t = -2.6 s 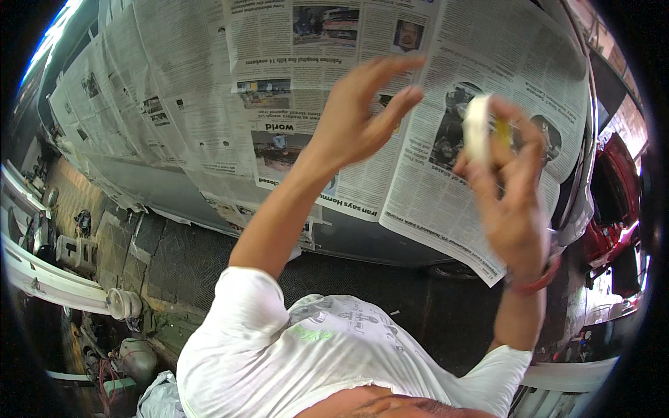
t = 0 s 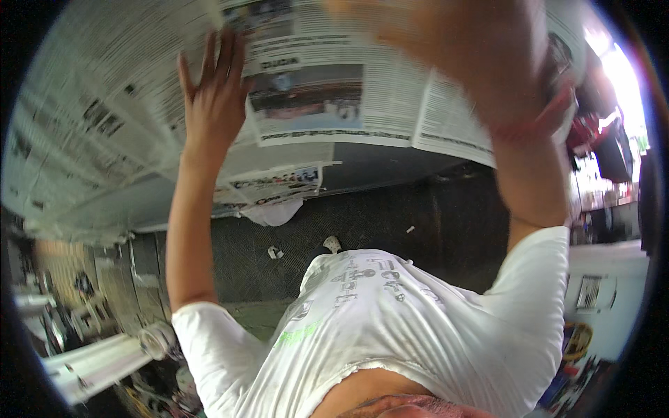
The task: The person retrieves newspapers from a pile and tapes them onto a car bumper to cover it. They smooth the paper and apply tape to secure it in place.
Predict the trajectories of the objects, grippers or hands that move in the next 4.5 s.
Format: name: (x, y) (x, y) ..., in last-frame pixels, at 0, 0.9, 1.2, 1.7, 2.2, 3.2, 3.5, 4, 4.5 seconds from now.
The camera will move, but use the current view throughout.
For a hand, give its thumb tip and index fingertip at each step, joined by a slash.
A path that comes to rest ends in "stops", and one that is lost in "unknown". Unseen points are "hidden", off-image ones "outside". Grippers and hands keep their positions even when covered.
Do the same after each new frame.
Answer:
roll of masking tape: hidden (437, 225) (451, 215) (421, 180) (411, 140) (284, 382) (245, 360) hidden hidden
left hand: (245, 80)/(243, 38) (391, 189)/(386, 191) (429, 221)/(427, 213) (349, 136)/(362, 103) (358, 148)/(371, 115) (279, 252)/(285, 242) (328, 274)/(331, 264) (356, 311)/(361, 302) (281, 316)/(285, 308)

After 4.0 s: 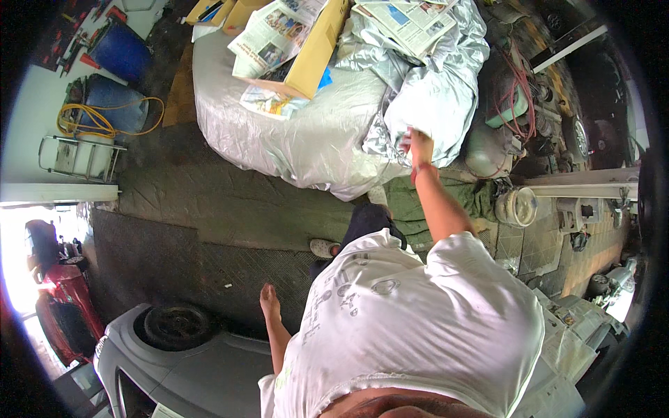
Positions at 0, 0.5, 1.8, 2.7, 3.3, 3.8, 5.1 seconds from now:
large text-filled newspaper sheet: (413, 19) outside (322, 266) (321, 351) (331, 338) (381, 342) (269, 364)
narrow newspaper sheet: hidden hidden (320, 241) (316, 192) outside (381, 9) hidden
left hand: (269, 285)/(266, 284) (340, 301)/(336, 304) (311, 300)/(318, 278) outside/(322, 416) (354, 417)/outside (380, 410)/(375, 411) (307, 391)/(307, 393)
right hand: (409, 127)/(405, 129) (427, 4)/(425, 6) (351, 276)/(334, 256) (341, 122)/(329, 113) outside outside (213, 368)/(210, 363)

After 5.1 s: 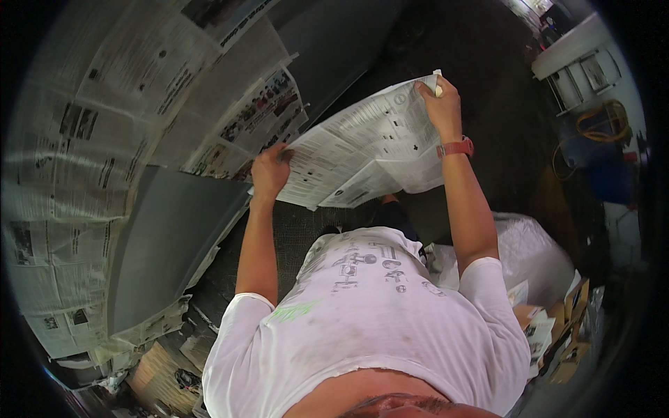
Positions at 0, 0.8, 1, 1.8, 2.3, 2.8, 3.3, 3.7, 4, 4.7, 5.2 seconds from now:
roll of masking tape: (438, 90) outside outside outside (297, 13) outside outside outside outside (348, 6) (363, 38)
large text-filled newspaper sheet: (366, 144) (318, 63) (314, 54) (299, 48) (296, 47) (304, 45) stops
left hand: (292, 151)/(286, 145) (241, 34)/(237, 32) (242, 30)/(241, 20) (275, 22)/(263, 11) (286, 21)/(274, 13) (267, 16)/(262, 18) (259, 9)/(253, 15) (262, 8)/(250, 13) (310, 7)/outside (312, 6)/outside (344, 38)/(340, 40)
right hand: (419, 84)/(423, 82) outside outside outside (301, 24)/(291, 0) outside outside outside outside (348, 9)/(340, 5) (369, 38)/(355, 34)

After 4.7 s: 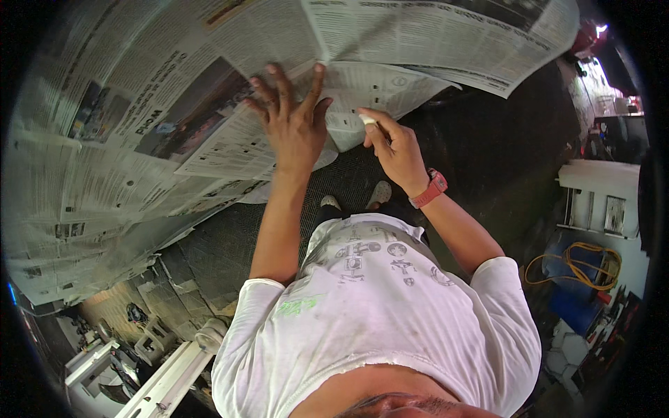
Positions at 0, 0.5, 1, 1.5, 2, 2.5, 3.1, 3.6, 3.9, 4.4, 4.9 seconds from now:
roll of masking tape: (370, 123) (368, 170) (429, 130) (442, 78) (450, 50) (407, 94) (341, 166) (335, 173) (364, 159) (384, 155) (378, 159)
left hand: (326, 101)/(321, 69) (349, 154)/(345, 152) (381, 136)/(379, 125) (359, 83)/(362, 47) (365, 75)/(364, 41) (377, 91)/(384, 61) (332, 166)/(325, 160) (232, 172)/(230, 177) (215, 147)/(199, 161) (212, 130)/(194, 149) (223, 126)/(182, 160)
right hand: (368, 130)/(362, 114) (373, 177)/(364, 155) (404, 143)/(407, 132) (416, 77)/(418, 76) (409, 44)/(420, 34) (425, 51)/(436, 42) (345, 183)/(325, 137) (332, 198)/(330, 192) (361, 168)/(364, 167) (381, 161)/(384, 162) (376, 165)/(378, 166)

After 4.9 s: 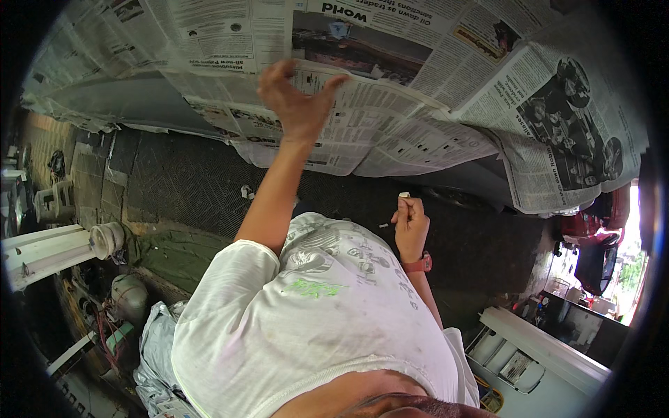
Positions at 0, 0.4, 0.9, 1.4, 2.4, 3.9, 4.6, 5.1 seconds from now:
roll of masking tape: (405, 199) (386, 185) (355, 200) (378, 107) (299, 54) (318, 61) (383, 157) (338, 236)
left hand: (342, 74)/(290, 61) (380, 158)/(370, 139) (310, 156)/(306, 157) (279, 180)/(282, 181) (301, 143)/(303, 146) (274, 90)/(309, 76) (322, 148)/(336, 126) (304, 241)/(302, 230)
right hand: (400, 201)/(399, 203) (383, 192)/(394, 167) (349, 198)/(347, 191) (354, 132)/(357, 127) (291, 82)/(283, 75) (289, 83)/(298, 73) (364, 165)/(368, 157) (332, 240)/(330, 219)

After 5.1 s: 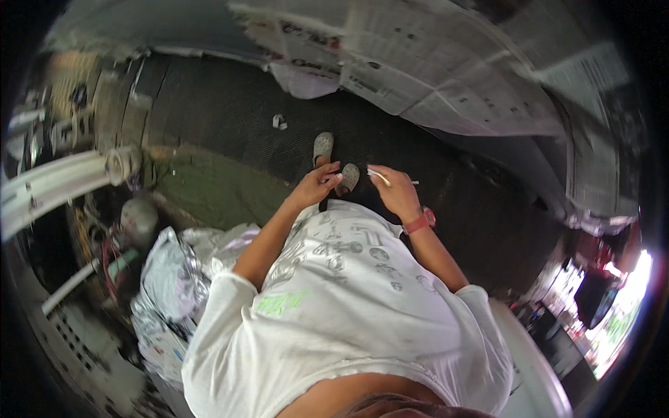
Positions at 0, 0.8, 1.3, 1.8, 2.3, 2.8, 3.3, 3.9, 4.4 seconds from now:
roll of masking tape: (378, 178) (381, 163) (437, 174) (476, 150) (398, 154) (283, 167) (222, 131) (169, 99) (196, 136)
left hand: (339, 176)/(337, 165) (324, 161)/(328, 155) (283, 192)/(273, 178) (261, 242)/(251, 239) (274, 237)/(264, 230) (270, 245)/(267, 246) (239, 261)/(245, 259) (196, 300)/(200, 303) (182, 346)/(182, 351)
right hand: (371, 180)/(373, 157) (347, 169)/(354, 156) (420, 149)/(421, 154) (461, 132)/(469, 132) (472, 137)/(474, 140) (279, 187)/(278, 176) (296, 137)/(304, 133) (161, 107)/(165, 105) (196, 151)/(202, 138)

